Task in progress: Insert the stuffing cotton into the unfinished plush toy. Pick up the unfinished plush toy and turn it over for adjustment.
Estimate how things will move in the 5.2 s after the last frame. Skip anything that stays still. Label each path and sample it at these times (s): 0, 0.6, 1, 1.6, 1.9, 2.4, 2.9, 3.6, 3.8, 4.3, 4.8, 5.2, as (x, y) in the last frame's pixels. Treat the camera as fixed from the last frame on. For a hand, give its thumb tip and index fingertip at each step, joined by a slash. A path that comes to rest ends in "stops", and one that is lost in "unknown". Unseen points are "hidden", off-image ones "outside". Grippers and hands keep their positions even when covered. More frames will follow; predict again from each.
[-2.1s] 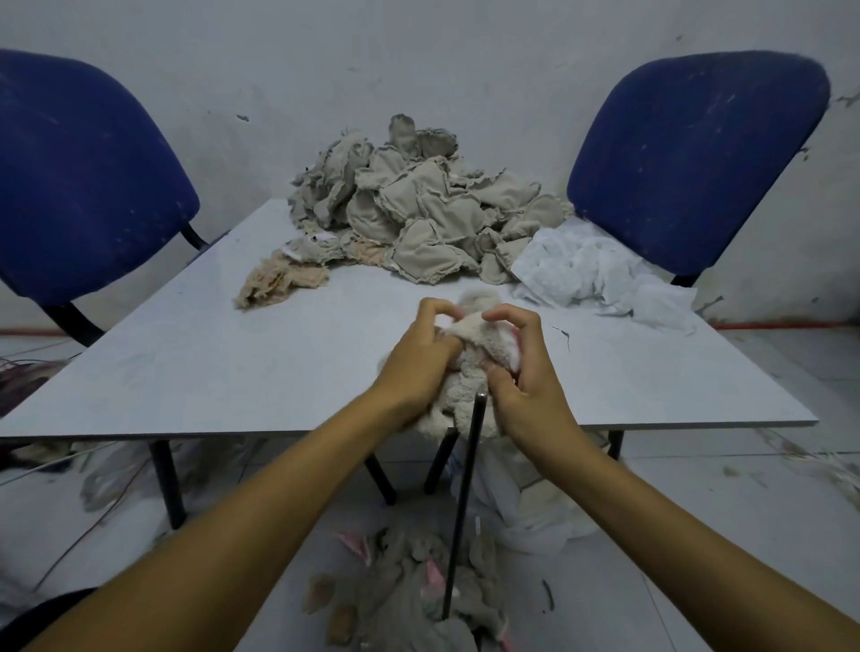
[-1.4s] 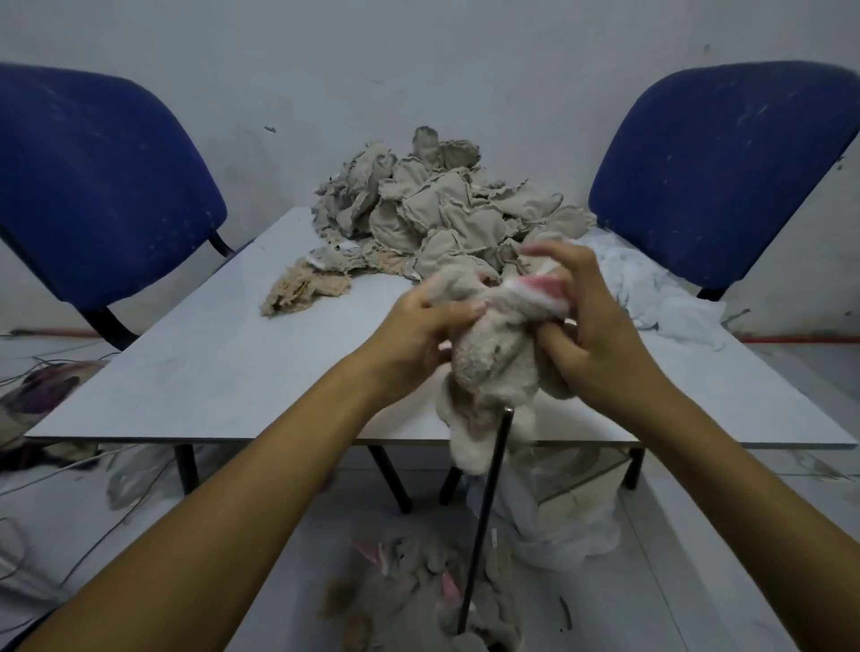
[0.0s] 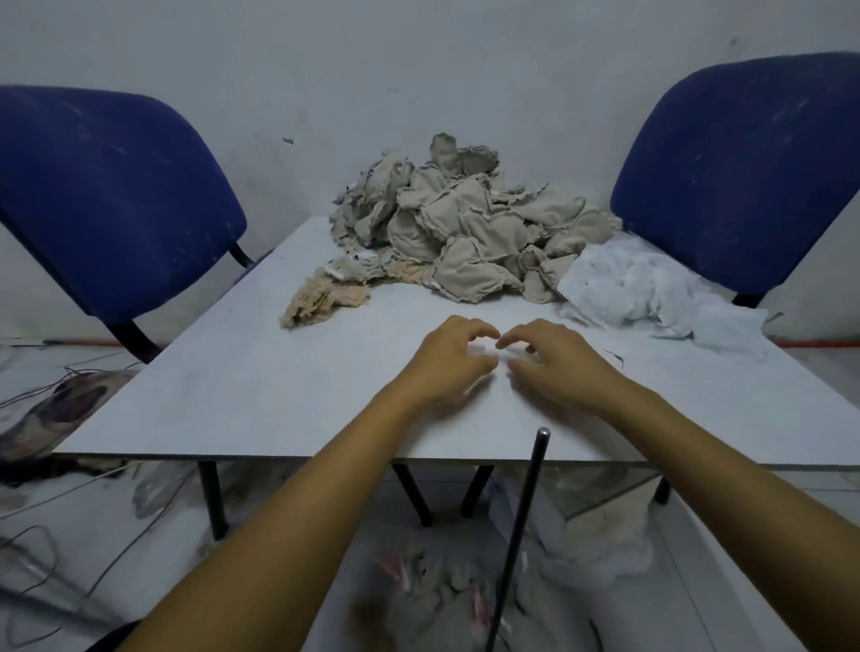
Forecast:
gray plush toy with pink horn: (470, 272) (505, 284) (499, 363) (505, 414) (517, 405) (528, 396) (552, 417) (558, 475) (562, 405) (538, 507) (555, 434) (557, 375)
left hand: (492, 362)/(501, 334) (478, 314)/(485, 288) (482, 357)/(503, 341) (482, 365)/(501, 352) (531, 399)/(496, 397) (532, 419)/(515, 409) (532, 413)/(497, 413) (502, 475)/(498, 462) (524, 399)/(508, 400) (497, 510)/(491, 516) (516, 431)/(504, 427) (547, 372)/(540, 373)
right hand: (511, 362)/(496, 345) (491, 329)/(492, 316) (491, 392)/(499, 405) (506, 382)/(504, 378) (514, 380)/(524, 384) (530, 380)/(529, 387) (549, 447)/(557, 412) (546, 473)/(578, 462) (564, 398)/(585, 405) (533, 511)/(550, 510) (562, 470)/(539, 452) (556, 375)/(589, 397)

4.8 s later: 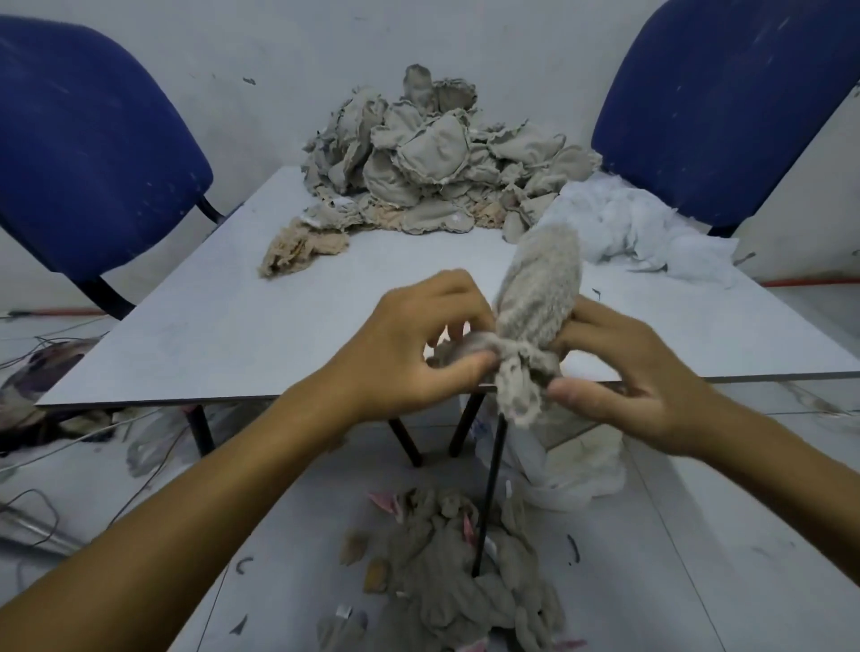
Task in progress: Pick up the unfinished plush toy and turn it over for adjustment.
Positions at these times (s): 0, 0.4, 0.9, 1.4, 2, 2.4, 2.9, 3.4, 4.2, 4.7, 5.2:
gray plush toy with pink horn: (527, 323) (528, 284) (481, 330) (504, 337) (525, 306) (519, 399) (528, 381) (495, 303) (509, 319) (497, 320) (495, 311)
left hand: (494, 347)/(483, 345) (523, 290)/(517, 294) (469, 318)/(463, 311) (507, 345)/(495, 323) (498, 347)/(486, 353) (490, 427)/(485, 444) (482, 447)/(494, 422) (481, 302)/(479, 291) (532, 331)/(511, 324) (485, 313)/(483, 319) (512, 326)/(494, 324)
right hand: (537, 376)/(516, 364) (532, 296)/(564, 315) (513, 351)/(497, 343) (511, 307)/(523, 327) (548, 353)/(565, 364) (520, 447)/(510, 434) (539, 439)/(527, 420) (520, 334)/(513, 318) (523, 314)/(538, 324) (504, 315)/(537, 332) (510, 306)/(523, 328)

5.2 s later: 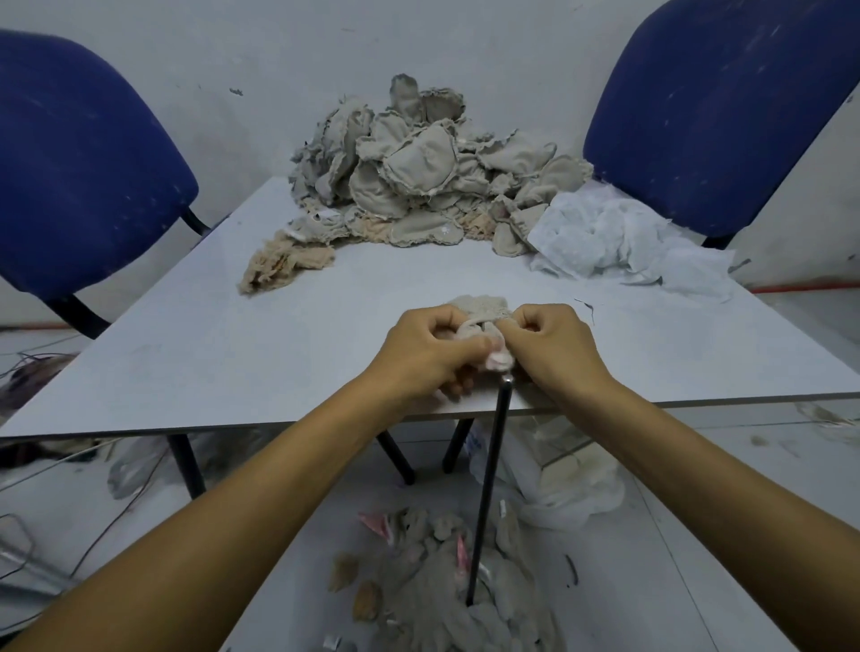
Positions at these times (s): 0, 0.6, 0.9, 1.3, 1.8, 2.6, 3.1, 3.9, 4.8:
gray plush toy with pink horn: (481, 331) (483, 319) (477, 324) (482, 316) (491, 336) (469, 323) (488, 342) (474, 318) (511, 331)
left hand: (499, 348)/(481, 345) (469, 330)/(469, 339) (475, 329)/(468, 351) (455, 322)/(438, 345) (489, 374)/(492, 317) (446, 337)/(448, 331) (458, 332)/(447, 334) (467, 277)/(460, 266) (469, 381)/(460, 387)
right hand: (497, 324)/(511, 348) (493, 333)/(514, 354) (494, 340)/(510, 353) (476, 328)/(486, 358) (501, 321)/(522, 337) (516, 316)/(522, 315) (518, 310)/(515, 302) (471, 289)/(489, 297) (513, 372)/(524, 373)

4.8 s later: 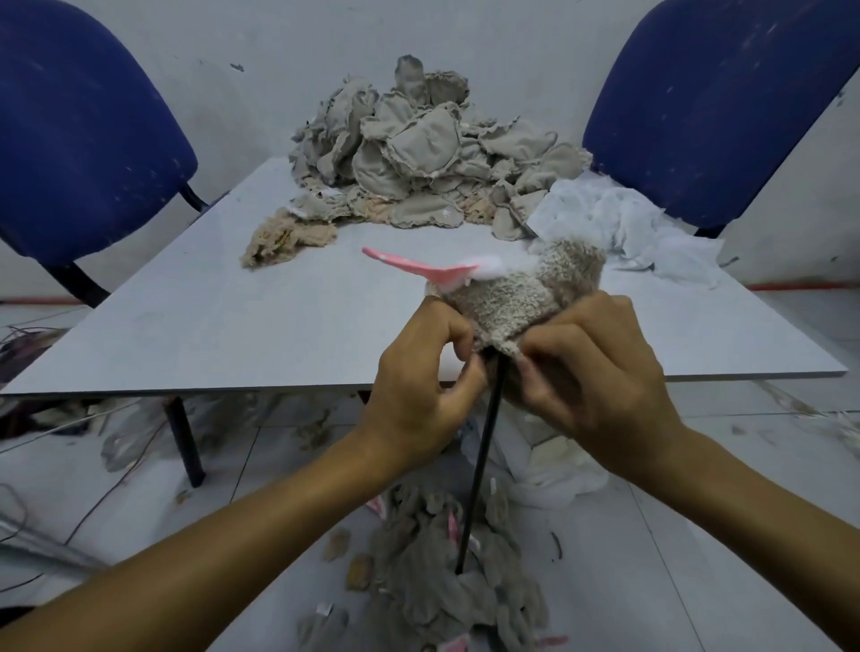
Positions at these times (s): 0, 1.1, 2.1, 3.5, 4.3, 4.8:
gray plush toy with pink horn: (513, 298) (480, 368) (490, 355) (480, 376) (493, 400) (478, 403)
left hand: (471, 348)/(464, 351) (460, 386)/(470, 341) (469, 364)/(452, 357) (466, 360)/(484, 354) (475, 406)/(484, 394) (496, 447)/(499, 393)
right hand: (515, 337)/(524, 338) (502, 370)/(517, 341) (510, 337)/(539, 296) (544, 329)/(524, 360) (509, 366)/(521, 384) (517, 359)/(513, 364)

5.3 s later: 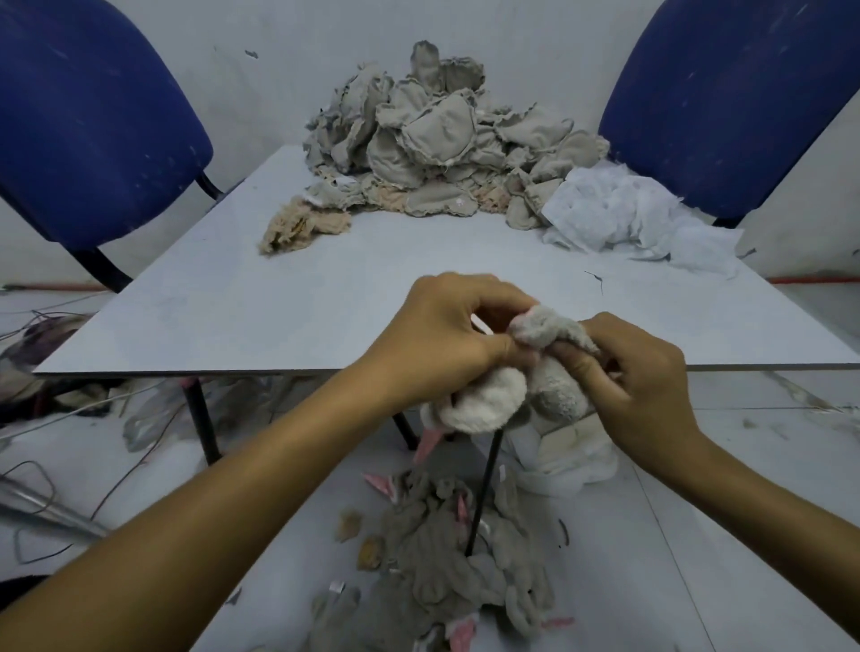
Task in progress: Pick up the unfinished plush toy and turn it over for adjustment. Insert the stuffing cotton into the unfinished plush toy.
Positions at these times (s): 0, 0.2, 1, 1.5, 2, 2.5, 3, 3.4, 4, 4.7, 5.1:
gray plush toy with pink horn: (517, 376) (503, 386) (516, 374) (502, 372) (498, 351) (495, 377) (500, 316) (502, 309) (511, 319) (505, 324) (487, 341)
wad of white stuffing cotton: hidden hidden hidden hidden hidden hidden hidden hidden (592, 232) (561, 245) (526, 269)
left hand: (525, 356)/(538, 321) (535, 354)/(540, 339) (514, 355)/(510, 329) (516, 366)/(510, 337) (507, 339)/(502, 314) (488, 400)/(497, 376) (490, 293)/(500, 279) (482, 295)/(495, 272) (508, 279)/(506, 289) (496, 313)/(501, 301) (501, 298)/(502, 308)
right hand: (558, 338)/(555, 346) (530, 364)/(552, 378) (518, 402)/(530, 338) (521, 375)/(520, 358) (532, 373)/(538, 338) (527, 372)/(532, 349) (548, 294)/(558, 264) (546, 282)/(534, 274) (579, 239)/(592, 233) (537, 253)/(547, 236) (515, 264)/(524, 252)

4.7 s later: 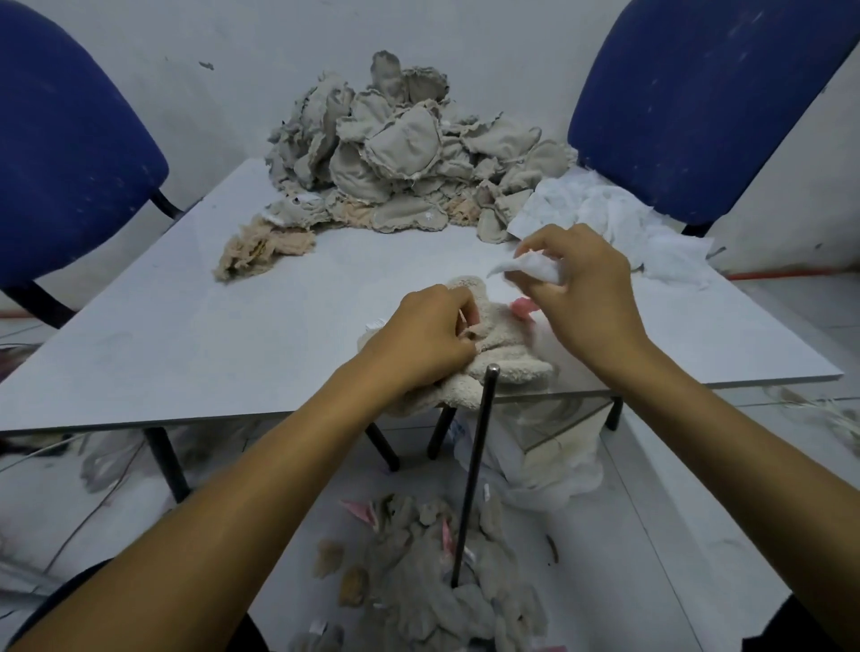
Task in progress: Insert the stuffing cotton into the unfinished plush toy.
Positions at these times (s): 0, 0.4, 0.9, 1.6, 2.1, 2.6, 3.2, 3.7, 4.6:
gray plush toy with pink horn: (477, 350) (459, 370) (451, 365) (454, 361) (456, 360) (454, 358) (454, 352) (459, 352) (453, 342)
wad of white stuffing cotton: (531, 266) (495, 293) (487, 337) (499, 322) (492, 335) (475, 330) (471, 330) (470, 327) hidden
left hand: (468, 339)/(472, 325) (471, 322)/(473, 333) (451, 316)/(460, 307) (454, 316)/(466, 307) (453, 312)/(462, 304) (455, 313)/(464, 306) (450, 309)/(460, 299) (450, 312)/(464, 308) (461, 294)/(415, 253)
right hand: (507, 275)/(516, 257) (484, 288)/(493, 275) (473, 334)/(488, 351) (486, 325)/(491, 306) (480, 334)/(483, 318) (477, 333)/(471, 313) (488, 336)/(465, 317) (494, 338)/(472, 306) (486, 333)/(505, 291)

